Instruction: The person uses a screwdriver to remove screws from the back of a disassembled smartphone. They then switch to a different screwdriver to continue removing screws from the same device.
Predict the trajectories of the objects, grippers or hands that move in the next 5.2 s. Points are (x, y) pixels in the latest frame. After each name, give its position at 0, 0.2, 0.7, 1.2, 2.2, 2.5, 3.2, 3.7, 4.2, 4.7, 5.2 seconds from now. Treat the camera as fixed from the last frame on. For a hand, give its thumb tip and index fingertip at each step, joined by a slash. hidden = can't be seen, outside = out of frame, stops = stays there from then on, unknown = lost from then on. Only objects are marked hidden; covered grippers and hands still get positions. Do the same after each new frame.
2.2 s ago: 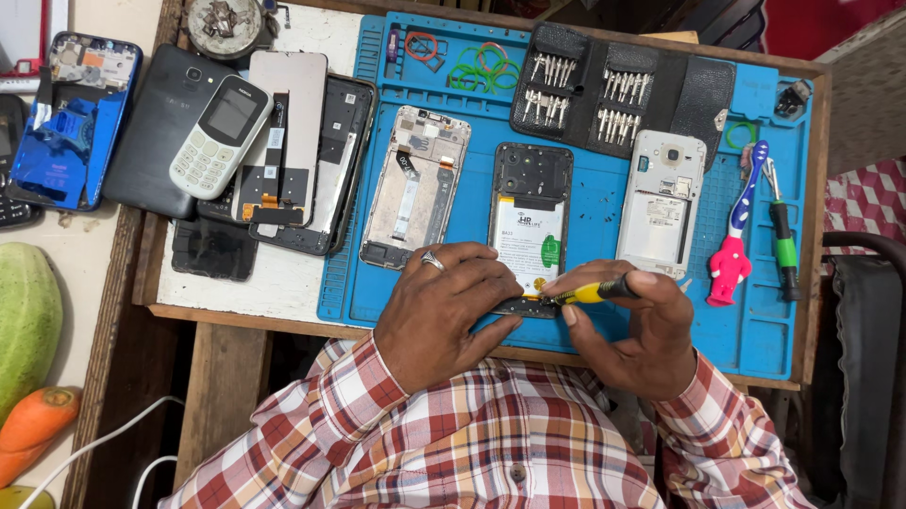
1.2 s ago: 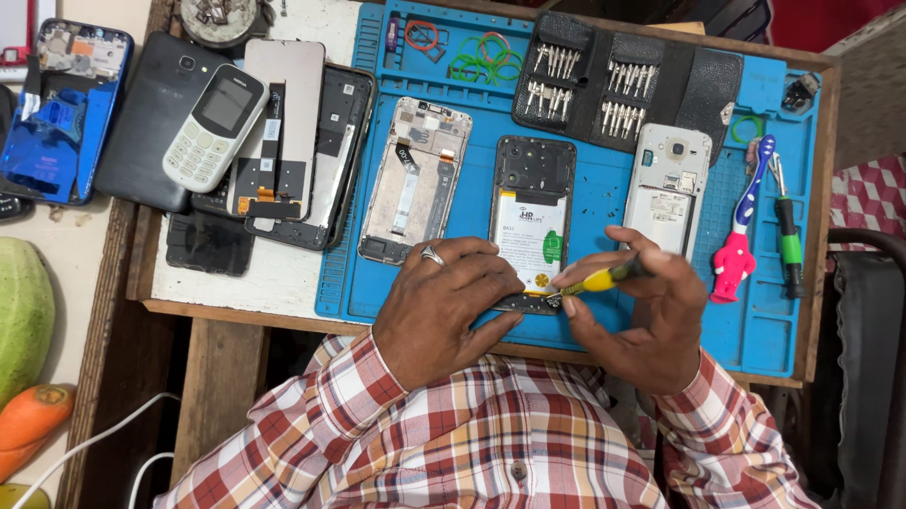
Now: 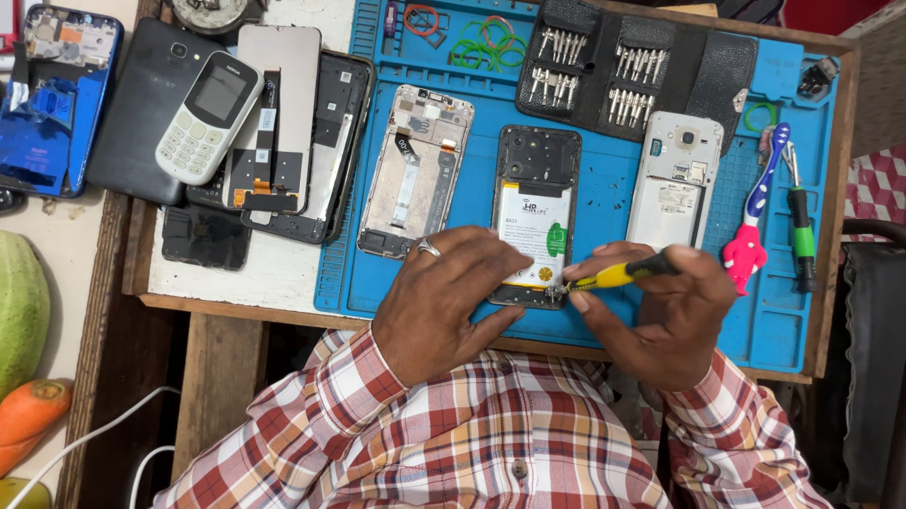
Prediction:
yellow and black screwdriver: (613, 276) (617, 258) (598, 261) (582, 279) (582, 269) (580, 270) (556, 296) (566, 283) (563, 286) (554, 293) (560, 287)
left hand: (518, 316)/(523, 263) (515, 315)/(527, 238) (511, 315)/(522, 233) (512, 316)/(523, 229) (505, 317)/(518, 219) (505, 316)/(517, 218) (504, 319)/(518, 218) (506, 317)/(519, 217) (505, 316)/(516, 218) stops
right hand: (580, 298)/(669, 244) (583, 288)/(668, 224) (571, 289)/(645, 228) (557, 300)/(619, 254) (556, 294)/(623, 232) (552, 293)/(617, 230) (542, 309)/(587, 270) (545, 302)/(608, 259) (536, 303)/(598, 263) (526, 309)/(588, 266) (530, 298)/(602, 265)

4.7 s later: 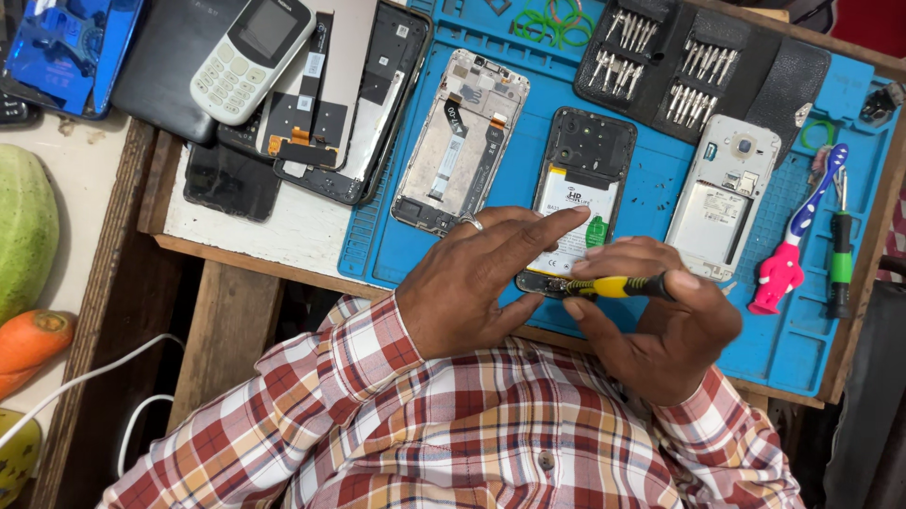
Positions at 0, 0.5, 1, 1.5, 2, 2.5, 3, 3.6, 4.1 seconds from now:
left hand: (542, 305)/(581, 207) (541, 305)/(578, 207) (539, 303)/(575, 208) (539, 305)/(576, 208) (541, 306)/(578, 208) (545, 303)/(579, 203) (543, 302)/(580, 203) (568, 327)/(584, 242) (583, 309)/(597, 281)
right hand: (571, 297)/(664, 261) (575, 287)/(678, 262) (580, 292)/(654, 252) (571, 297)/(669, 259) (573, 297)/(649, 258) (583, 292)/(656, 246) (577, 291)/(670, 255) (596, 306)/(662, 259) (626, 325)/(640, 263)

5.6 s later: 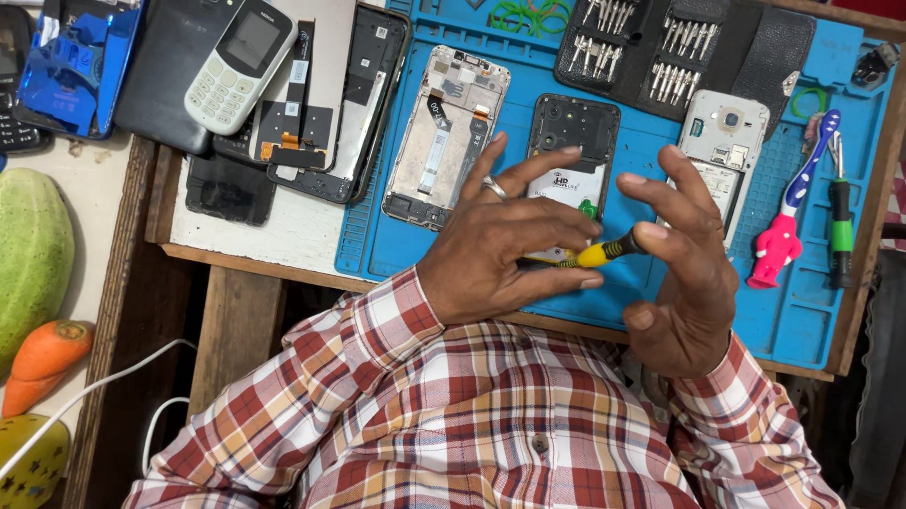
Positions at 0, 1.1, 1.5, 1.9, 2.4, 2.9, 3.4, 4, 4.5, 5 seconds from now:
yellow and black screwdriver: (595, 254) (591, 259) (588, 259) (590, 258) (603, 274) (599, 261) (583, 278) stops
left hand: (592, 291)/(585, 262) (583, 302)/(576, 264) (582, 296)/(567, 267) (586, 297)/(557, 260) (576, 304)/(579, 278) (568, 299)/(576, 265) (565, 302)/(567, 278) (574, 301)/(551, 264) (572, 300)/(563, 274) (569, 303)/(574, 270)
right hand: (629, 315)/(641, 222) (628, 316)/(635, 231) (623, 323)/(632, 234) (621, 323)/(637, 230) (655, 302)/(671, 262) (671, 235)/(606, 239) (625, 262)/(528, 236) (625, 266)/(575, 155) stops

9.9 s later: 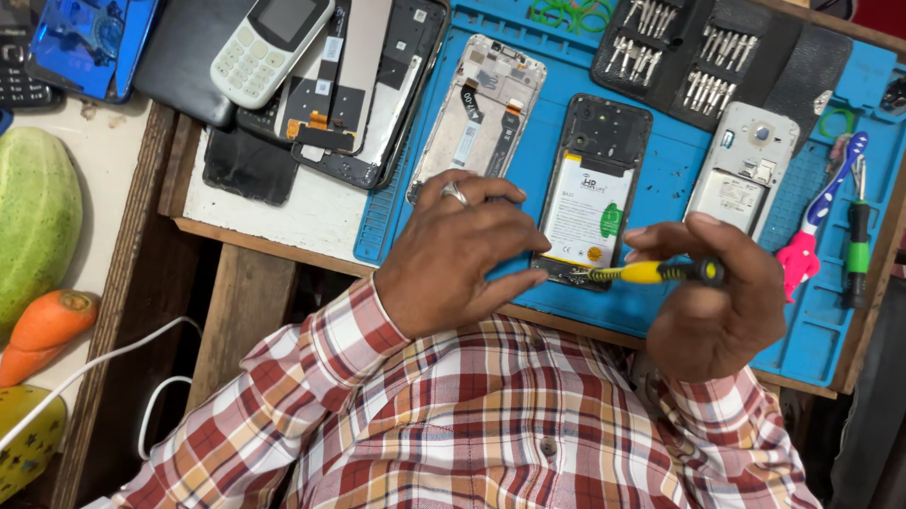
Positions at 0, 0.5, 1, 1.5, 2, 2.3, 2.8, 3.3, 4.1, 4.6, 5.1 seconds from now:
yellow and black screwdriver: (643, 271) (685, 253) (698, 264) (709, 274) (724, 281) (705, 280) (702, 278) (704, 281) (700, 278) (672, 245) (672, 245)
opened black smartphone with white battery: (592, 192) (592, 192) (591, 196) (628, 175) (626, 166) (614, 173) (613, 175) (615, 172) (610, 168) (573, 151) (587, 175)
green and black screwdriver: (858, 254) (858, 254) (858, 254) (858, 254) (858, 254) (858, 254) (858, 254) (858, 254) (858, 254) (858, 254) (879, 262)
left hand: (545, 278)/(542, 247) (542, 285)/(545, 246) (549, 293)/(544, 227) (590, 304)/(605, 236) (592, 217)/(603, 168) (577, 227)/(586, 177) (565, 215)/(580, 170) (563, 217)/(581, 167) (552, 220)/(572, 167) (539, 203)/(550, 154) (557, 225)/(554, 150)
right hand: (694, 289)/(705, 227) (712, 246)/(768, 218) (603, 288)/(639, 199) (604, 290)/(676, 185) (613, 289)/(692, 186) (621, 285)/(679, 177) (635, 273)/(667, 177) (640, 288)/(676, 173) (634, 277)/(682, 175) (711, 232)/(723, 193) (880, 256)/outside

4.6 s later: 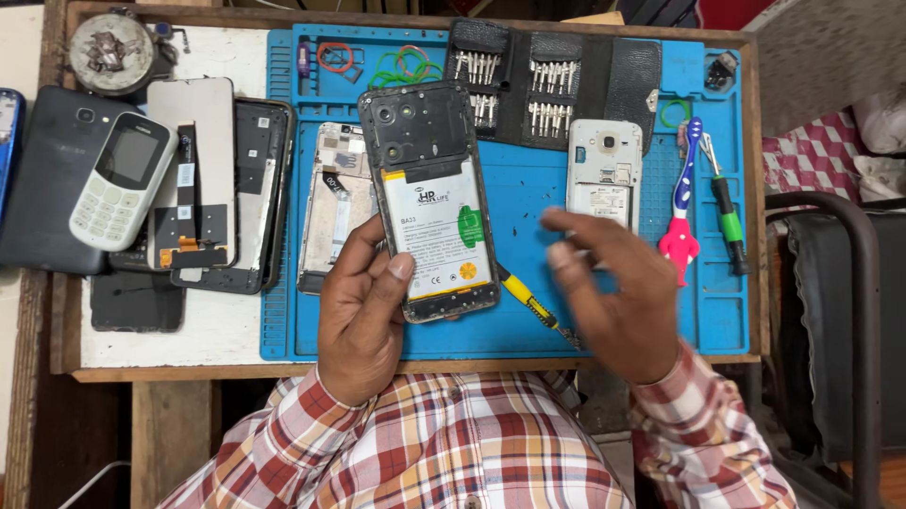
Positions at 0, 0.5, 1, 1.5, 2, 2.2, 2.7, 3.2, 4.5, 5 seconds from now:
opened black smartphone with white battery: (429, 201) (444, 221) (394, 237) (417, 246) (430, 236) stops
green and black screwdriver: (731, 225) (742, 220) (631, 297) (638, 275) (574, 262) (586, 274) (558, 269) (538, 284) (492, 301) (484, 298)
left hand: (401, 260)/(408, 209) (420, 278)/(406, 207) (372, 293)/(340, 214) (415, 324)/(363, 219) (445, 341)/(407, 243) (450, 339)/(411, 260) (447, 339)/(418, 269) stops
right hand: (564, 245)/(563, 207) (736, 217)/(763, 206) (624, 310)/(615, 290) (615, 288)/(627, 264) (570, 285)/(561, 260) (565, 286)/(563, 264) (551, 282)/(604, 220) (534, 298)/(583, 248) (482, 319)/(503, 269) (472, 317)/(489, 266)

